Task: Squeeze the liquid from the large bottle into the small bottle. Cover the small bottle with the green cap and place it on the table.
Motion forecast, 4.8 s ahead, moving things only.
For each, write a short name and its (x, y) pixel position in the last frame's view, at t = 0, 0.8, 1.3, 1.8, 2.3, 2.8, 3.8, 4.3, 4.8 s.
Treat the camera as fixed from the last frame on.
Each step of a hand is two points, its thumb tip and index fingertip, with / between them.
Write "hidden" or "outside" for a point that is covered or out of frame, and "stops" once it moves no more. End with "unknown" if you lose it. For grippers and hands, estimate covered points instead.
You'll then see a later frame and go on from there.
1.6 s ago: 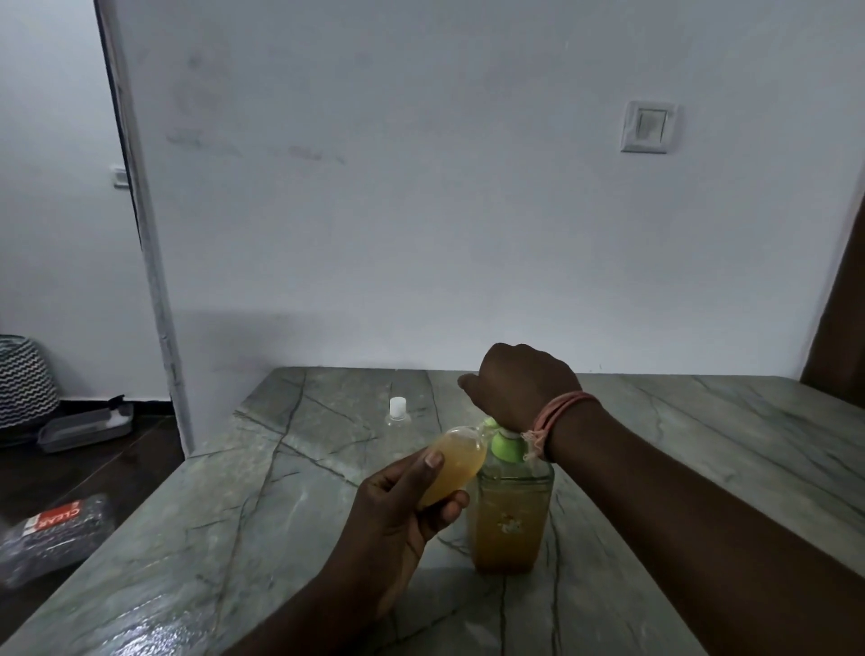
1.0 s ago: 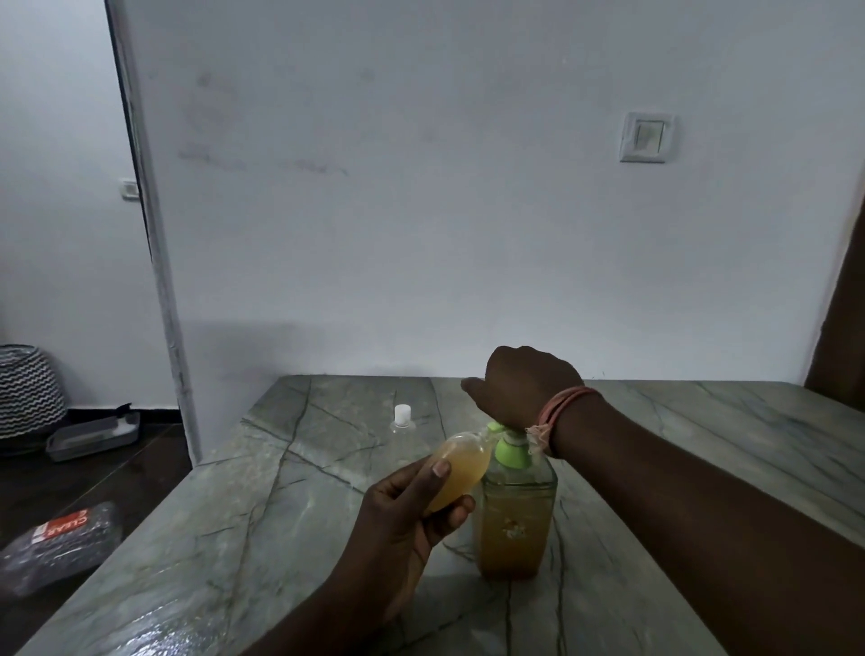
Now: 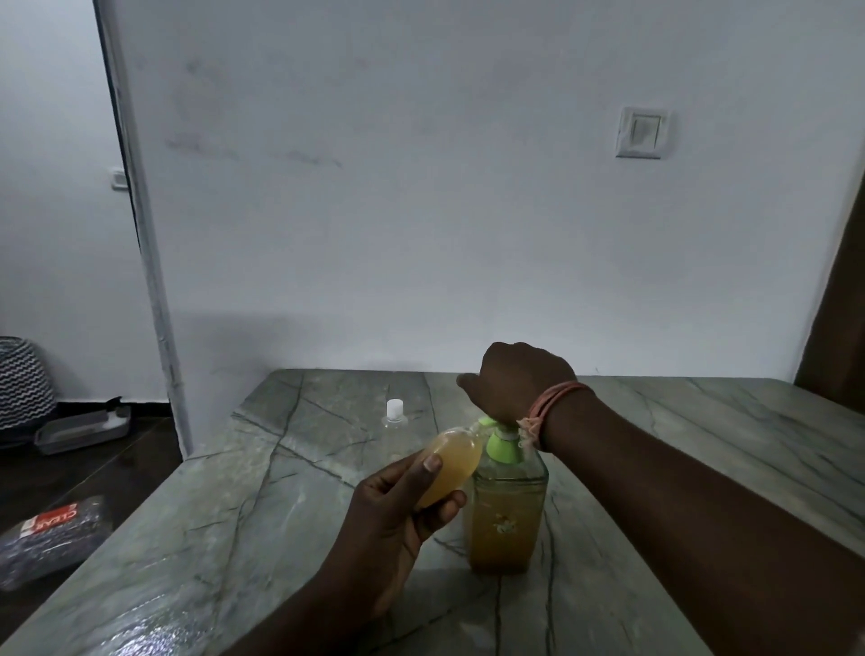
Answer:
small oval clear bottle: (449, 467) (451, 466) (450, 466) (451, 466) (451, 467) (450, 467) (436, 467) (320, 427) (317, 428)
green cap: hidden hidden hidden hidden hidden hidden hidden (361, 538) (359, 417)
left hand: (439, 467)/(449, 450) (440, 465)/(455, 449) (438, 462)/(455, 450) (439, 462)/(454, 449) (442, 465)/(457, 449) (441, 466)/(456, 451) (418, 462)/(441, 457) (302, 431)/(319, 423) (302, 431)/(317, 420)
right hand: (464, 368)/(496, 383) (456, 366)/(494, 394) (445, 367)/(492, 394) (450, 366)/(492, 390) (436, 364)/(496, 395) (438, 375)/(492, 398) (463, 319)/(504, 361) (352, 470)/(368, 456) (360, 415)/(367, 399)

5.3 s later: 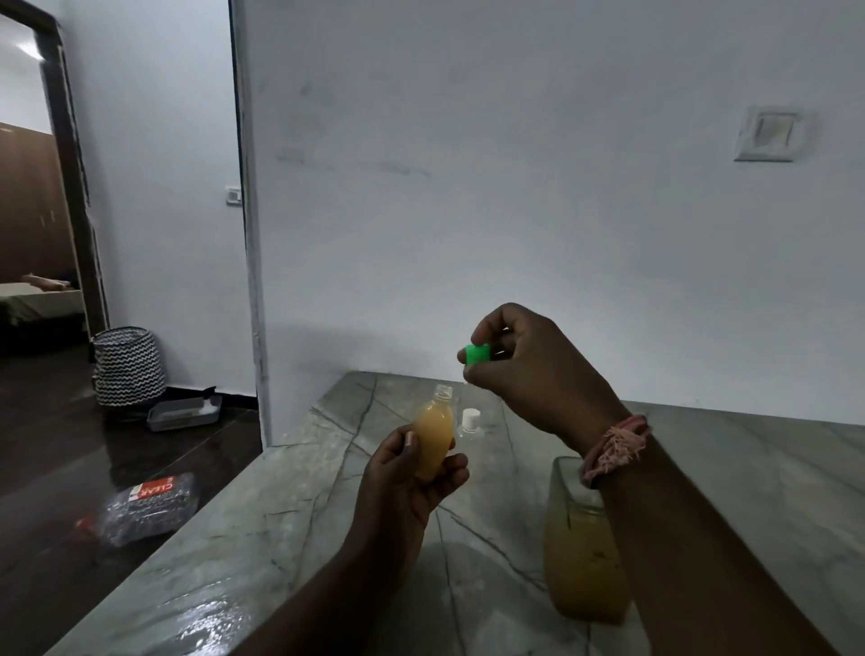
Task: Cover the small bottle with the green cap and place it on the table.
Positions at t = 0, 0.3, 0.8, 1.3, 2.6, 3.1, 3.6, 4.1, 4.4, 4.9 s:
small oval clear bottle: (432, 436) (444, 438) (458, 447) (456, 448) (460, 436) (482, 446) (501, 455) stops
green cap: (477, 356) (468, 367) (475, 393) (468, 403) (480, 401) (495, 411) (507, 419) stops
small flat clear bottle: (469, 449) (469, 449) (469, 449) (469, 449) (469, 449) (469, 449) (469, 449) (438, 448) (443, 457) (431, 450)
white cap: (470, 418) (470, 418) (470, 418) (470, 418) (470, 418) (470, 418) (467, 418) (459, 416) (453, 414) (441, 411)
left hand: (415, 436)/(432, 424) (428, 439)/(445, 426) (442, 440)/(460, 430) (439, 438)/(459, 429) (476, 455)/(454, 409) unknown
right hand: (459, 370)/(473, 345) (457, 384)/(448, 345) (450, 403)/(461, 395) (458, 380)/(480, 397) (467, 397)/(493, 401) unknown

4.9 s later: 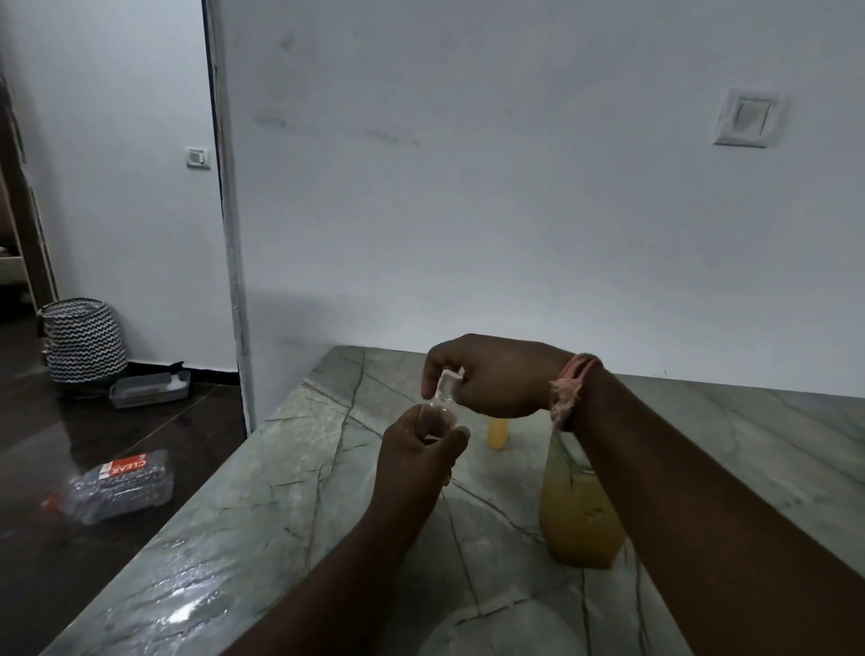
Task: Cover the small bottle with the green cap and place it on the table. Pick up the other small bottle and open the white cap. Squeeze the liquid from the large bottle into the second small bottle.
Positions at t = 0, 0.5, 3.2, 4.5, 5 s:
small flat clear bottle: (435, 421) (431, 418) (525, 435) (531, 439) (534, 444)
white cap: (449, 383) (447, 371) hidden hidden (470, 455)
left hand: (466, 430)/(457, 429) (461, 427)/(450, 423) (569, 456)/(555, 428) (561, 451)/(557, 437) (526, 436)/(559, 441)
right hand: (450, 391)/(428, 393) (452, 370)/(416, 376) (577, 380)/(570, 400) (565, 371)/(573, 383) (554, 359)/(554, 388)

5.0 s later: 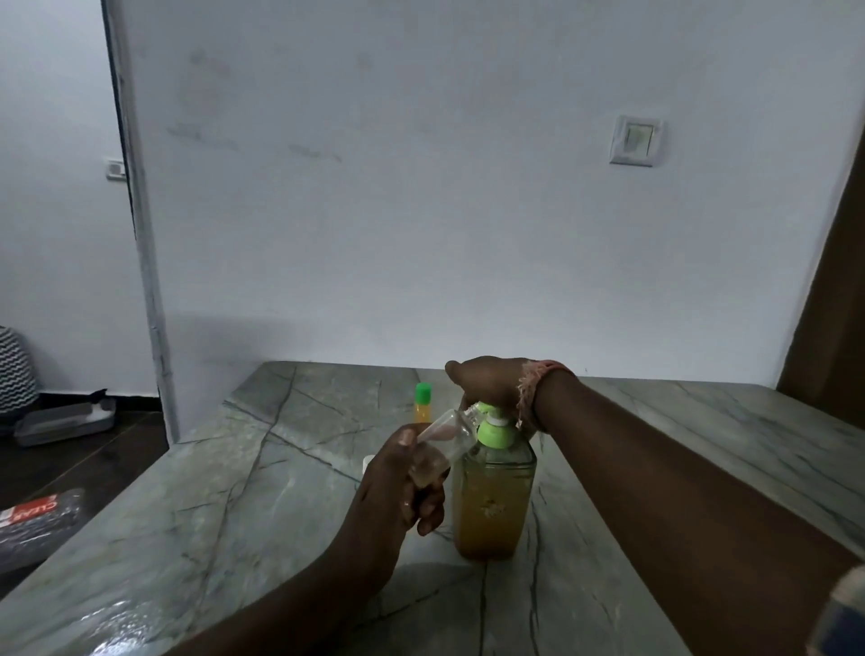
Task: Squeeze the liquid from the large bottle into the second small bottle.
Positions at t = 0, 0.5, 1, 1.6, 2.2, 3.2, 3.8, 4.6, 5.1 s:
right hand: (455, 362)/(461, 390) (460, 362)/(463, 394) (477, 375)/(473, 385) (486, 376)/(479, 381) (474, 362)/(471, 371) (461, 355)/(469, 383) (462, 370)/(463, 400) (455, 360)/(467, 395) (459, 356)/(470, 391)

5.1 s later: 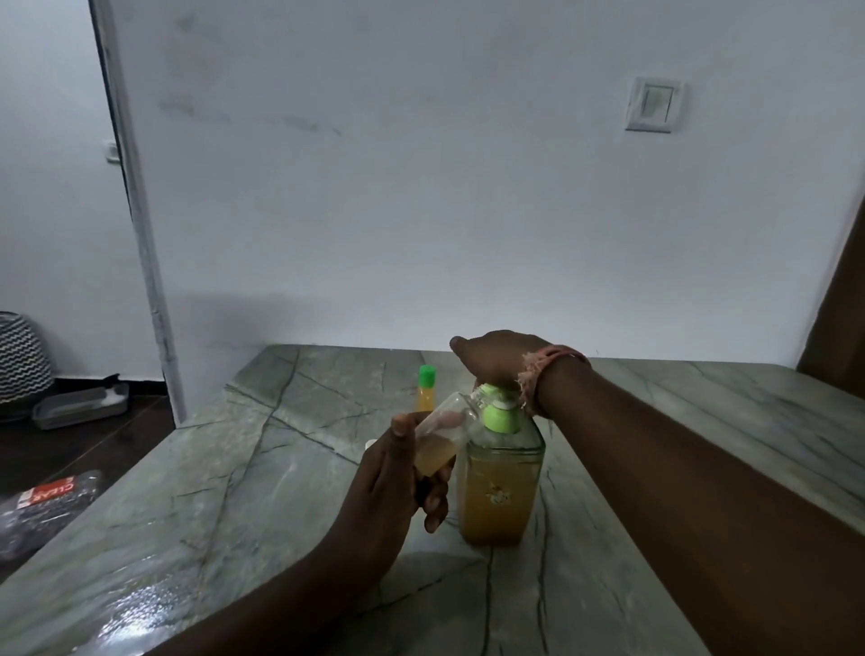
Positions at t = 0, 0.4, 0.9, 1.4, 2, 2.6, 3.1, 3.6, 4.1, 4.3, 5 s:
right hand: (463, 337)/(475, 374) (464, 339)/(473, 374) (457, 336)/(477, 373) (460, 335)/(473, 369) (458, 336)/(469, 376) (462, 340)/(468, 376) (463, 341)/(472, 380) (465, 353)/(470, 385) (470, 360)/(479, 388) (460, 363)/(476, 374) (467, 356)/(472, 384)

